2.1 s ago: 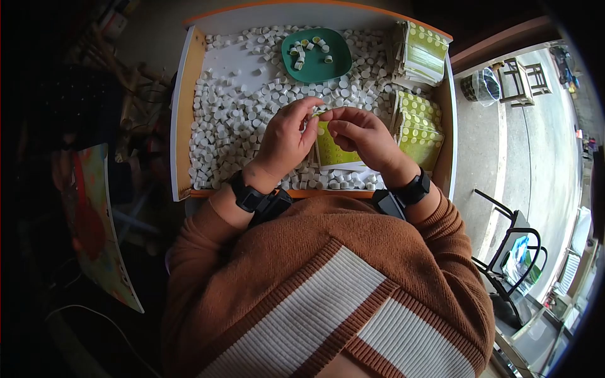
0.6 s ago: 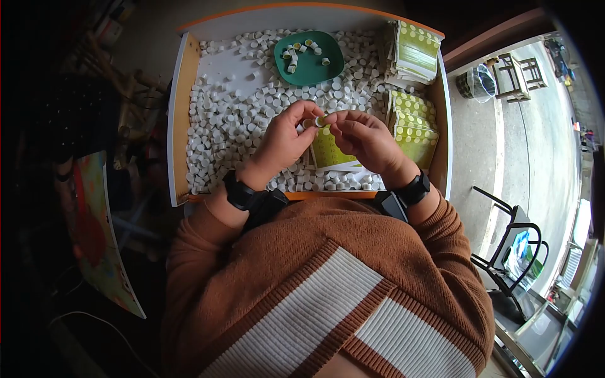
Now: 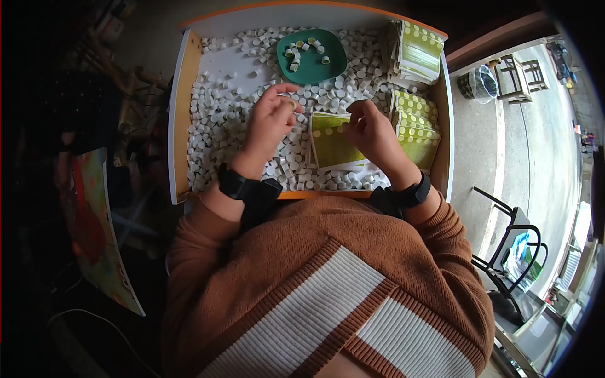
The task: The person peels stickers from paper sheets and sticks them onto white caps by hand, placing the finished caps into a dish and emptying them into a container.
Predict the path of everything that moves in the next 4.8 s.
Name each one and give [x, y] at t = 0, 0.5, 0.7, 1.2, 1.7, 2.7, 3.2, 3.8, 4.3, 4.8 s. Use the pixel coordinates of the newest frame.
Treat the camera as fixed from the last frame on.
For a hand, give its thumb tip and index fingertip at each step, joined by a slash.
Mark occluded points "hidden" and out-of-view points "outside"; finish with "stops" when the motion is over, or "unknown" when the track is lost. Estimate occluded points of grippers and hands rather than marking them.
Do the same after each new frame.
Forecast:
small white cap: hidden hidden hidden [314, 114] [317, 117] [289, 124] hidden hidden hidden hidden
round green sticker: hidden hidden hidden hidden [325, 117] [290, 124] hidden hidden hidden hidden
round green sticker: hidden hidden hidden hidden hidden hidden hidden hidden [346, 118] [329, 118]
left hand: [292, 102]/[295, 94] [300, 118]/[296, 112] [298, 112]/[294, 107] [319, 118]/[318, 115] [321, 124]/[323, 110] [294, 103]/[300, 109] [297, 117]/[289, 109] [330, 126]/[327, 121] [322, 115]/[328, 112] [319, 112]/[329, 110]
right hand: [344, 125]/[347, 116] [348, 131]/[351, 117] [350, 130]/[354, 114] [351, 127]/[356, 118] [347, 118]/[332, 115] [358, 122]/[357, 110] [355, 120]/[356, 113] [354, 123]/[356, 118] [358, 120]/[353, 118] [346, 122]/[333, 117]

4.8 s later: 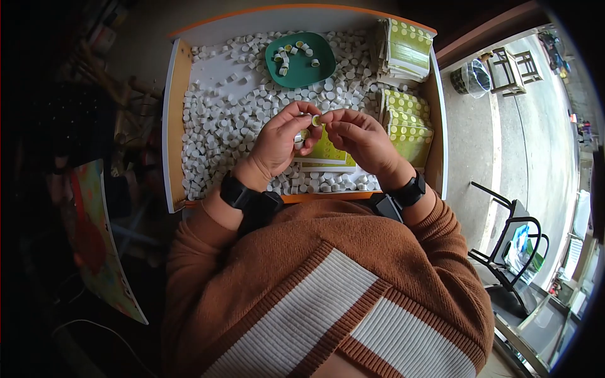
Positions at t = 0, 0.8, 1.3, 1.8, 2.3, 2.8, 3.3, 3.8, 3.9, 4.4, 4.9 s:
green sticker sheet: [324, 146] [317, 141] [328, 148] [411, 139] stops
green sticker sheet: [331, 166] [331, 166] [331, 166] [333, 143] [331, 143] [333, 144] [334, 140] [333, 148] [334, 151] [339, 150] [327, 152]
small white cap: [317, 121] [290, 59] hidden hidden hidden hidden hidden hidden hidden hidden hidden
round green sticker: [319, 121] [290, 59] hidden hidden hidden hidden hidden hidden hidden hidden hidden
left hand: [308, 116]/[318, 113] [295, 62]/[294, 52] [319, 140]/[312, 137] [311, 126]/[306, 117] [313, 132]/[310, 117] [316, 133]/[316, 120] [325, 119]/[329, 107] [336, 126]/[337, 115] [336, 127]/[337, 118] [340, 131]/[338, 126] [327, 136]/[326, 129]
right hand: [335, 124]/[323, 120] [344, 133]/[346, 121] [339, 141]/[343, 131] [422, 133]/[428, 118] [348, 138]/[347, 115] [348, 139]/[348, 118] [349, 128]/[354, 129] [347, 126]/[347, 124] [348, 128]/[347, 124] [351, 131]/[353, 125] [350, 131]/[353, 128]

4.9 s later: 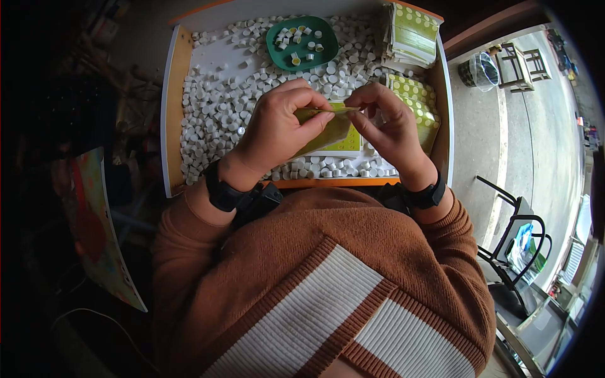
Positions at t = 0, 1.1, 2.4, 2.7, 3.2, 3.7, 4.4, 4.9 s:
small white cap: hidden hidden hidden [283, 98] [296, 103] [294, 105] hidden hidden
round green sticker: hidden hidden hidden [320, 107] [301, 104] [296, 104] hidden hidden
left hand: [327, 116]/[325, 109] [305, 109]/[306, 108] [284, 104]/[279, 97] [282, 101]/[283, 91] [294, 112]/[293, 98] [296, 114]/[295, 101] [289, 92]/[286, 87] [297, 109]/[297, 104]
right hand: [351, 112]/[354, 109] [357, 105]/[357, 94] [320, 117]/[320, 109] [324, 112]/[326, 108] [324, 108]/[308, 102] [316, 118]/[302, 109] [329, 120]/[331, 107] [327, 114]/[329, 107]

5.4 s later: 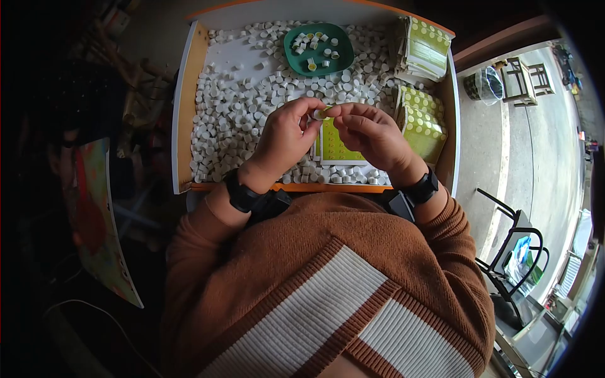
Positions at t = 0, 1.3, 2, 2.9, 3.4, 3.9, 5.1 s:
round green sticker: hidden hidden hidden hidden [352, 114] [332, 113] hidden
left hand: [318, 122]/[321, 107] [319, 118]/[321, 104] [295, 112]/[296, 102] [325, 112]/[328, 117] [330, 122]/[334, 112] [329, 121]/[335, 106] [312, 52]/[310, 37]
right hand: [345, 116]/[331, 111] [342, 118]/[327, 112] [355, 122]/[357, 110] [353, 121]/[354, 112] [359, 115]/[356, 113] [351, 115]/[337, 112] [360, 127]/[361, 109]

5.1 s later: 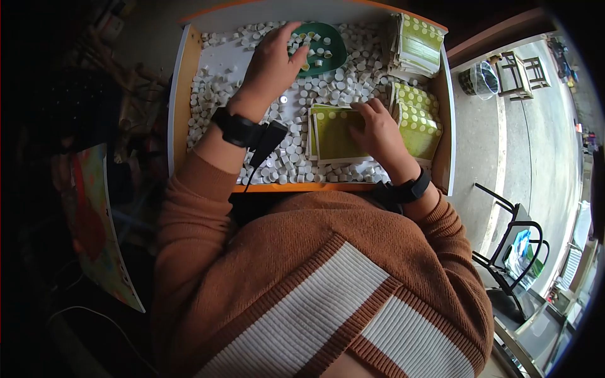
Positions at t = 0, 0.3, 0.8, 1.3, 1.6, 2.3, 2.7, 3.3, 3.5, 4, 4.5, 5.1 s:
small white cap: hidden hidden hidden hidden hidden [302, 100] [324, 119] [322, 116] [319, 115] hidden hidden hidden
small white cap: hidden hidden hidden hidden hidden hidden hidden hidden hidden hidden [314, 88] [324, 112]
left hand: [304, 52]/[302, 37] [282, 102]/[283, 91] [298, 102]/[299, 90] [328, 118]/[326, 113] [295, 103]/[293, 95] [301, 109]/[303, 98] [326, 124]/[326, 114] [326, 123]/[326, 108] [326, 121]/[327, 107] [324, 91]/[318, 86] [319, 91]/[313, 83] [326, 120]/[326, 107]
right hand: [355, 125]/[355, 107] [355, 126]/[353, 109] [360, 118]/[361, 110] [354, 119]/[353, 114] [354, 115]/[355, 112] [350, 121]/[348, 111] [348, 120]/[349, 113] [344, 117]/[331, 116] [340, 119]/[330, 117] [354, 120]/[357, 108] [355, 122]/[356, 114] [352, 114]/[341, 113]

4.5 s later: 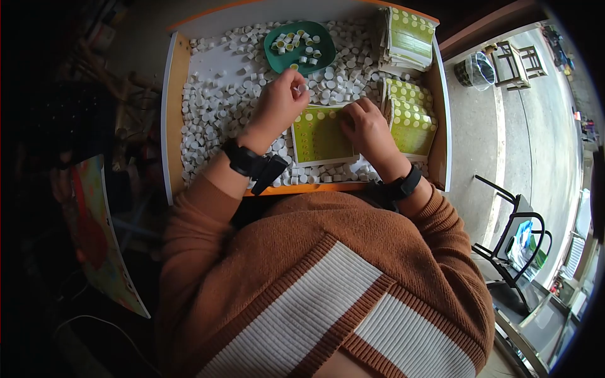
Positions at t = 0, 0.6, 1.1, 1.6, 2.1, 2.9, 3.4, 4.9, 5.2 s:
green sticker sheet: [322, 136] [323, 141] [323, 141] [321, 137] [321, 137] [328, 119] [327, 122] [324, 116] [320, 119]
small white cap: [302, 89] [313, 113] [312, 114] [296, 101] hidden hidden hidden hidden hidden
round green sticker: hidden [322, 112] [314, 114] [296, 101] hidden hidden hidden hidden hidden
left hand: [308, 91]/[302, 84] [316, 120]/[315, 107] [314, 117]/[315, 104] [289, 99]/[293, 91] [295, 66]/[297, 52] [318, 102]/[321, 86] [325, 118]/[322, 108] [300, 109]/[304, 97] [304, 103]/[307, 91]
right hand: [346, 121]/[347, 112] [341, 114]/[331, 114] [334, 114]/[320, 112] [338, 127]/[339, 111] [341, 128]/[340, 112] [340, 117]/[334, 111] [341, 120]/[338, 110] [344, 110]/[341, 92] [344, 111]/[341, 99]

